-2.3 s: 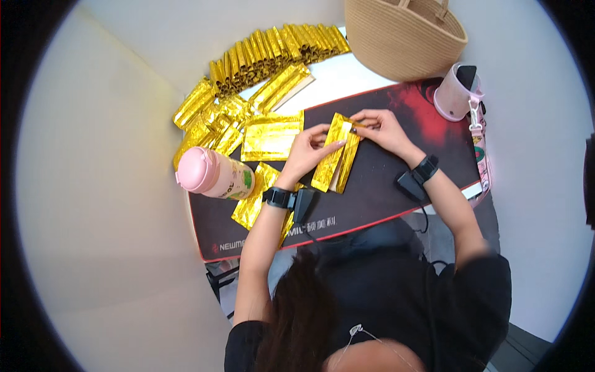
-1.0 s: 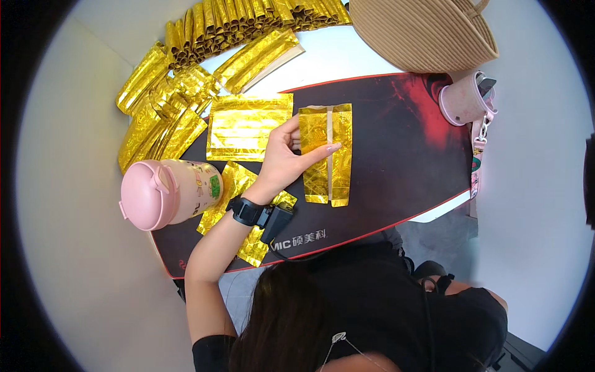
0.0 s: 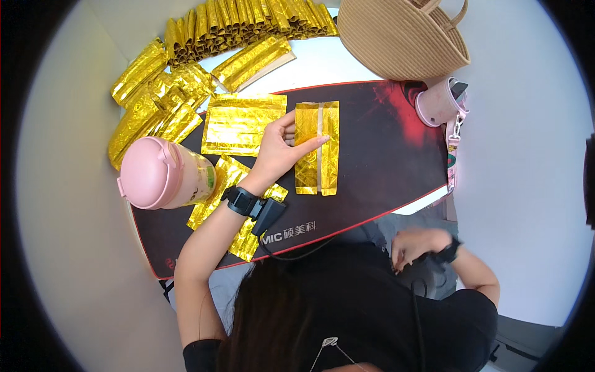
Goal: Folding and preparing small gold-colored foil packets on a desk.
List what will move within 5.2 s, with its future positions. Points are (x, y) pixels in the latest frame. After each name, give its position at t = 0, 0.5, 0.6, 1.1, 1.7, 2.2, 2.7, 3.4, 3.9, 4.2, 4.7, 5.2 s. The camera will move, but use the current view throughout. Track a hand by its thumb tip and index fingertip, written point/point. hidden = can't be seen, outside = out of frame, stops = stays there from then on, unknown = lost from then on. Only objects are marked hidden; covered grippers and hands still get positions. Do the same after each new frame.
folded gold foil paper: (317, 148) (313, 140) (318, 138) (324, 139) (320, 144) (323, 149) (314, 119) (317, 103) (321, 89) (321, 91) (318, 93) (313, 95)
left hand: (326, 141)/(321, 121) (322, 133)/(316, 115) (329, 130)/(323, 110) (320, 104)/(320, 98) (318, 113)/(315, 107) (318, 115)/(307, 114) (285, 91)/(278, 84) (292, 92)/(296, 76) (299, 100)/(291, 76) (299, 100)/(292, 77) (289, 97)/(277, 75) (318, 97)/(317, 70)
right hand: (400, 271)/(397, 268) (331, 107)/(317, 101) (336, 101)/(323, 101) (340, 105)/(329, 96) (340, 108)/(327, 102) (336, 114)/(321, 101) (340, 160)/(316, 149) (339, 119)/(323, 106) (347, 94)/(348, 77) (347, 98)/(347, 74) (350, 88)/(343, 72) (347, 89)/(340, 79)

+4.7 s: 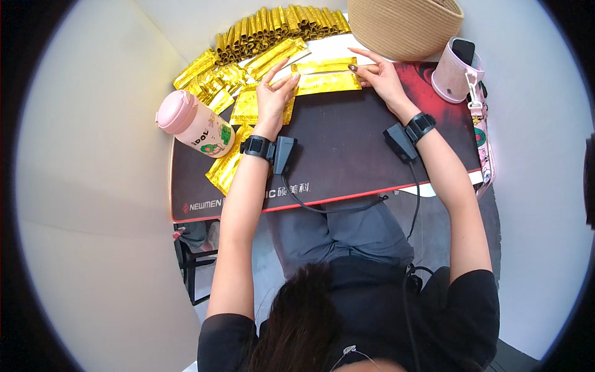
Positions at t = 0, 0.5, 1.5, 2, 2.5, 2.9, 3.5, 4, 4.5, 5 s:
folded gold foil paper: (326, 76) (327, 81) (323, 87) (329, 90) (325, 87) (323, 90) (327, 99) (316, 79) (329, 55) (326, 81)
left hand: (298, 79)/(291, 64) (286, 56)/(285, 40) (348, 229)/(369, 172) (396, 252)/(404, 201) (359, 229)/(366, 187) (181, 258)/(206, 221) (178, 287)/(167, 258) (146, 109)/(156, 11) (285, 32)/(288, 32) (302, 81)/(303, 74)
right hand: (355, 69)/(349, 57) (356, 73)/(350, 66) (351, 76)/(345, 69) (358, 79)/(351, 72) (353, 75)/(346, 68) (352, 78)/(346, 72) (358, 89)/(350, 83) (346, 71)/(340, 63) (360, 60)/(357, 53) (357, 75)/(350, 69)

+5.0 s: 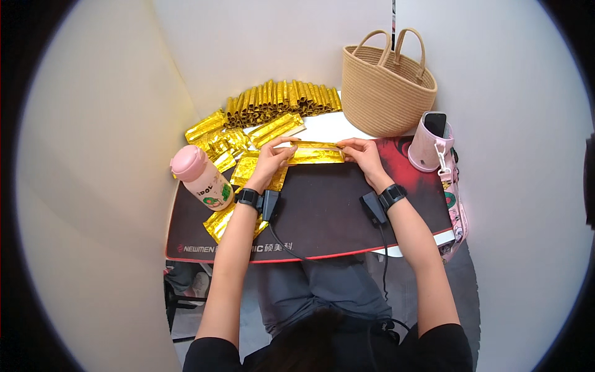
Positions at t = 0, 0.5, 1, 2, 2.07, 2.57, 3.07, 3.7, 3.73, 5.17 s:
folded gold foil paper: (316, 153) (315, 153) (318, 154) (314, 155) (314, 155) (315, 153) (313, 154) (313, 160) (313, 160) (303, 170)
left hand: (295, 151)/(297, 145) (290, 150)/(291, 147) (295, 148)/(295, 138) (297, 154)/(300, 148) (296, 154)/(299, 147) (297, 158)/(300, 152) (299, 156)/(303, 152) (312, 154)/(319, 151) (312, 154)/(320, 151) (305, 149)/(316, 152)
right hand: (343, 147)/(337, 142) (341, 147)/(337, 144) (345, 148)/(338, 141) (339, 153)/(334, 145) (339, 154)/(333, 148) (338, 152)/(332, 145) (337, 151)/(331, 145) (335, 152)/(331, 136) (335, 151)/(332, 136) (327, 160)/(319, 148)

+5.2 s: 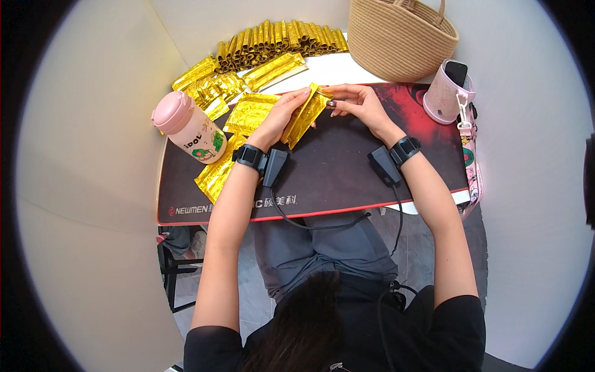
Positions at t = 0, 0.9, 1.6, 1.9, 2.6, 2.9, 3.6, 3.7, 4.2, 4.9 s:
folded gold foil paper: (306, 115) (309, 121) (309, 121) (308, 121) (310, 119) (313, 118) (320, 103) (318, 105) (324, 77) (299, 100)
left hand: (307, 91)/(320, 96) (321, 101)/(334, 101) (320, 101)/(333, 102) (322, 101)/(334, 100) (324, 102)/(333, 98) (325, 103)/(335, 99) (322, 99)/(324, 96) (320, 100)/(321, 97) (302, 86)/(284, 72) (296, 82)/(313, 83)
right hand: (333, 104)/(324, 91) (341, 97)/(336, 96) (338, 98)/(332, 99) (338, 98)/(332, 99) (337, 97)/(332, 98) (335, 96)/(331, 99) (340, 90)/(338, 90) (339, 89)/(335, 84) (361, 77)/(356, 74) (329, 100)/(326, 85)

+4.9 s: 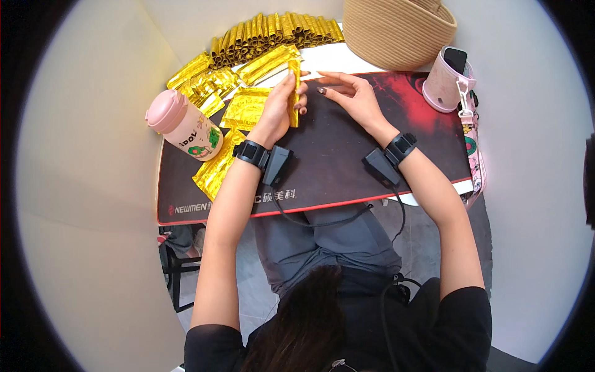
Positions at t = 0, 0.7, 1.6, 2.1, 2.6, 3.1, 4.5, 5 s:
folded gold foil paper: (295, 92) (315, 107) (316, 108) (315, 111) (318, 112) (313, 102) (306, 100) (311, 96)
left hand: (291, 74)/(308, 74) (324, 90)/(334, 96) (333, 122)/(329, 115) (329, 125)/(325, 112) (331, 126)/(323, 117) (325, 110)/(320, 119) (320, 110)/(320, 112) (323, 102)/(329, 96)
right hand: (326, 91)/(321, 75) (334, 85)/(327, 73) (341, 97)/(327, 96) (337, 102)/(325, 101) (341, 100)/(329, 99) (343, 85)/(331, 77) (331, 97)/(328, 90) (333, 92)/(332, 87)

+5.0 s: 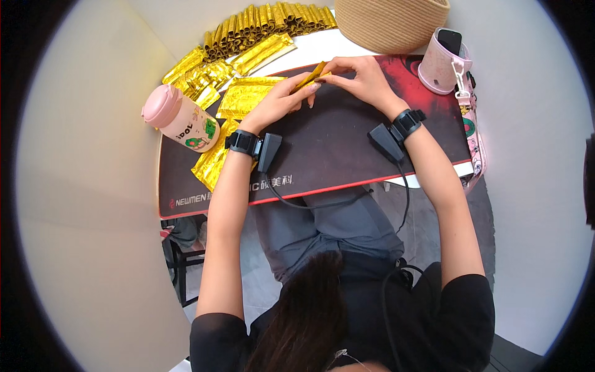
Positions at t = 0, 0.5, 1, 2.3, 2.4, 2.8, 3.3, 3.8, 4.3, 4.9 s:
folded gold foil paper: (305, 83) (307, 83) (304, 91) (298, 93) (298, 94) (297, 91) (301, 94) (296, 90) (299, 87) (301, 91)
left hand: (317, 88)/(323, 82) (313, 83)/(323, 79) (312, 80)/(323, 87) (304, 75)/(320, 87) (304, 75)/(322, 87) (304, 74)/(317, 85) (311, 80)/(321, 88) (302, 74)/(312, 86) (309, 76)/(317, 87) (310, 77)/(325, 86)
right hand: (326, 77)/(326, 73) (328, 72)/(326, 70) (328, 74)/(320, 57) (330, 68)/(323, 63) (328, 67)/(323, 64) (326, 70)/(315, 66) (325, 75)/(319, 69) stops

